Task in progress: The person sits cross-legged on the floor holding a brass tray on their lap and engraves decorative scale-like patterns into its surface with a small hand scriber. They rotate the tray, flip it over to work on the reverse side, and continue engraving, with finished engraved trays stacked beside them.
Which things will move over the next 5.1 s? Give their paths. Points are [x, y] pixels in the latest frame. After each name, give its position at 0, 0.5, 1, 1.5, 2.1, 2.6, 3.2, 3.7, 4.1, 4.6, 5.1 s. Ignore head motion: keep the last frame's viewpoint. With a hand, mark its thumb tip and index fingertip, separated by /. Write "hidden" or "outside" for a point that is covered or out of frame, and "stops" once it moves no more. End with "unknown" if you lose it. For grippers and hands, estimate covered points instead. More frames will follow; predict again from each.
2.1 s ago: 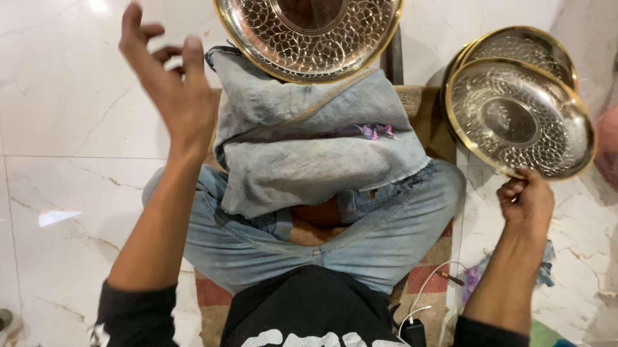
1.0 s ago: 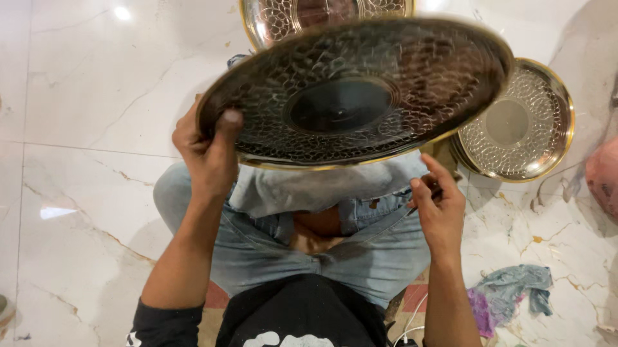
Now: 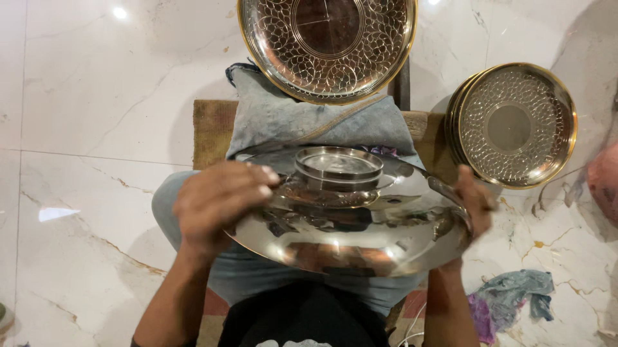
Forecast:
engraved gold-rimmed metal tray: [346, 206] [360, 210] [362, 204] [370, 229] [355, 198] [367, 160] [363, 175] [363, 168] [364, 175] [367, 151] [365, 148]
small wooden-handled scriber: [473, 200] [491, 232] [496, 220] [514, 238] [475, 204] [448, 224] hidden hidden hidden [428, 198] [425, 198]
left hand: [286, 214]/[282, 192] [318, 232]/[283, 171] [340, 235]/[335, 213] [288, 191]/[270, 154] [292, 193]/[294, 175] [295, 149]/[306, 137] [297, 166]/[297, 143] [301, 168]/[299, 146] [297, 165]/[299, 152] [299, 141]/[301, 122] [301, 142]/[302, 122]
right hand: [445, 197]/[465, 179] [451, 218]/[457, 223] [504, 216]/[505, 215] [482, 225]/[484, 233] [459, 194]/[479, 182] [414, 203]/[428, 208] [384, 195]/[393, 181] [389, 189]/[402, 179] [393, 192]/[410, 185] [388, 168]/[407, 165] [390, 166]/[412, 165]

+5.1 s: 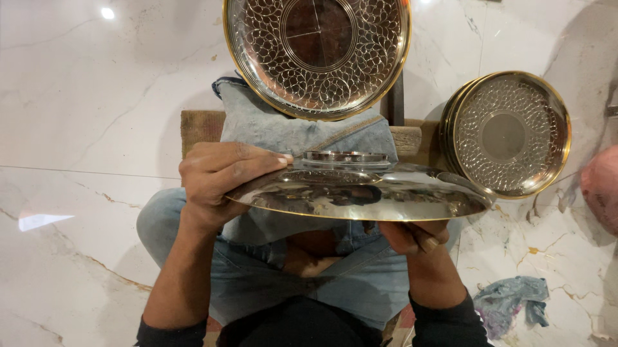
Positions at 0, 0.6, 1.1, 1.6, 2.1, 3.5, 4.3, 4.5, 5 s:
engraved gold-rimmed metal tray: [353, 189] [352, 189] [354, 119] [327, 143] stops
small wooden-handled scriber: [420, 235] [449, 238] [477, 242] [424, 170] [359, 113] [357, 123] [354, 139] [354, 144] [353, 163]
left hand: [282, 183]/[283, 161] [282, 182]/[282, 162] [248, 103]/[252, 102] [263, 101]/[242, 85] [246, 143]/[230, 125] [247, 137]/[232, 117] [247, 140]/[232, 121] stops
right hand: [382, 198]/[406, 199] [383, 194]/[412, 200] [455, 226]/[493, 247] [404, 165]/[420, 170] [335, 115]/[347, 111] [331, 124]/[348, 134] [330, 141]/[348, 152] [330, 146]/[347, 156] [328, 160]/[345, 170]

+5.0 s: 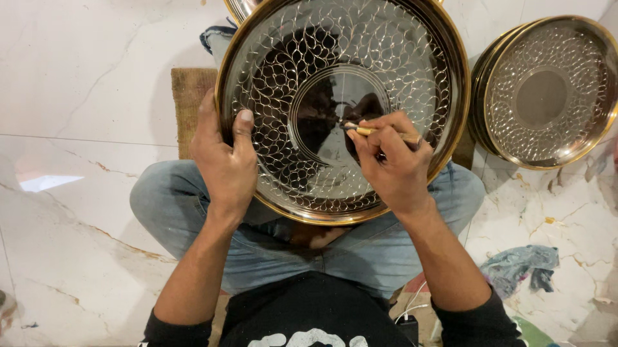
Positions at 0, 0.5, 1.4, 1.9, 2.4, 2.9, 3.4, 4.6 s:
small wooden-handled scriber: [382, 134] [379, 133] [377, 160] [388, 173] [393, 176] [398, 179] [375, 134] [376, 134]
left hand: [246, 110]/[225, 83] [247, 112]/[227, 85] [247, 115]/[226, 88] [221, 114]/[221, 95] [289, 228]/[275, 229] [228, 119]/[218, 101] [235, 115]/[227, 101] [235, 114]/[231, 96]
right hand: [350, 130]/[371, 143] [351, 132]/[370, 146] [347, 160]/[365, 173] [358, 173]/[376, 176] outside [366, 174]/[384, 170] [348, 131]/[363, 135] [347, 130]/[368, 143]

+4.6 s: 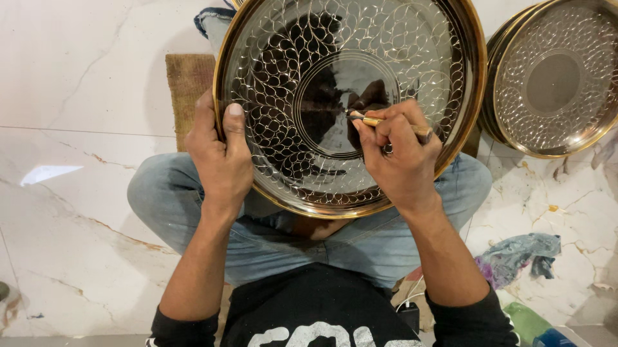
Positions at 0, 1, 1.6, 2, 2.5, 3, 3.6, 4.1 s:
small wooden-handled scriber: [388, 125] [388, 131] [386, 139] [385, 144] [382, 153] [393, 99] [395, 101] [399, 103]
right hand: [356, 121]/[379, 135] [356, 126]/[380, 143] [354, 136]/[377, 151] [354, 143]/[375, 157] [352, 152]/[375, 168] [366, 103]/[387, 112] [360, 100]/[384, 114] [366, 100]/[392, 112]

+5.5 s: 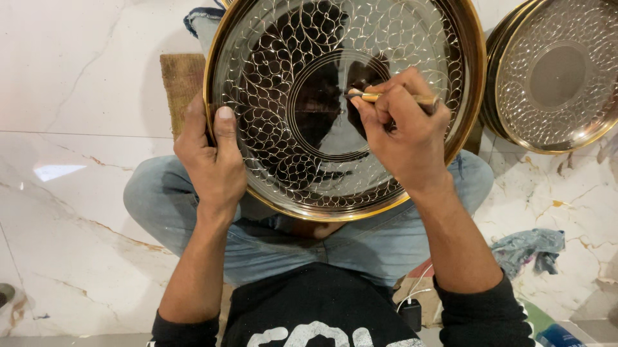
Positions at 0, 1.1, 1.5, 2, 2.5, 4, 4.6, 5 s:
engraved gold-rimmed metal tray: [344, 96] outside outside outside stops
engraved gold-rimmed metal tray: [564, 74] [564, 74] [567, 78] [568, 95] [588, 119] [361, 191] [374, 195] [368, 196]
small wooden-handled scriber: [390, 98] [546, 206] [535, 186] [547, 206] [537, 247] hidden [572, 276] [537, 270]
left hand: [226, 108]/[218, 85] outside outside outside [196, 161]/[210, 111] [329, 341]/[325, 323] [284, 229]/[251, 180] outside
right hand: [355, 99]/[384, 115] [594, 167]/[574, 175] [585, 130]/[544, 143] [574, 158]/[564, 169] [578, 218]/[574, 228] [505, 225]/[564, 210] [537, 281]/[532, 266] [509, 267]/[524, 267]

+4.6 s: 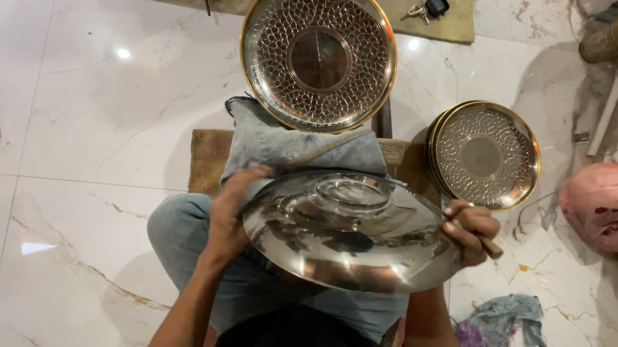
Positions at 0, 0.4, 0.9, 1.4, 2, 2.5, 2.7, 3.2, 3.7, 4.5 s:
engraved gold-rimmed metal tray: [351, 227] [340, 222] [343, 208] [344, 178] [344, 187] [341, 168] [343, 172] [338, 188] [340, 187] [343, 187]
small wooden-handled scriber: [464, 227] [448, 234] [455, 214] [398, 230] [394, 228] [388, 215] [390, 219] hidden hidden hidden
left hand: [282, 208]/[265, 169] [334, 253]/[338, 235] [287, 215]/[286, 186] [280, 173]/[290, 156] [290, 182]/[288, 161] [288, 167]/[286, 144] [289, 167]/[288, 148] [285, 182]/[284, 168] [285, 180]/[286, 167] [291, 176]/[289, 163]
right hand: [444, 232]/[444, 229] [432, 234]/[442, 233] [435, 209]/[442, 203] [373, 223]/[386, 228] [362, 226]/[376, 195] [360, 205]/[373, 187] [362, 203]/[376, 186] [364, 212]/[380, 196] [366, 213]/[383, 202] [362, 210]/[380, 202]

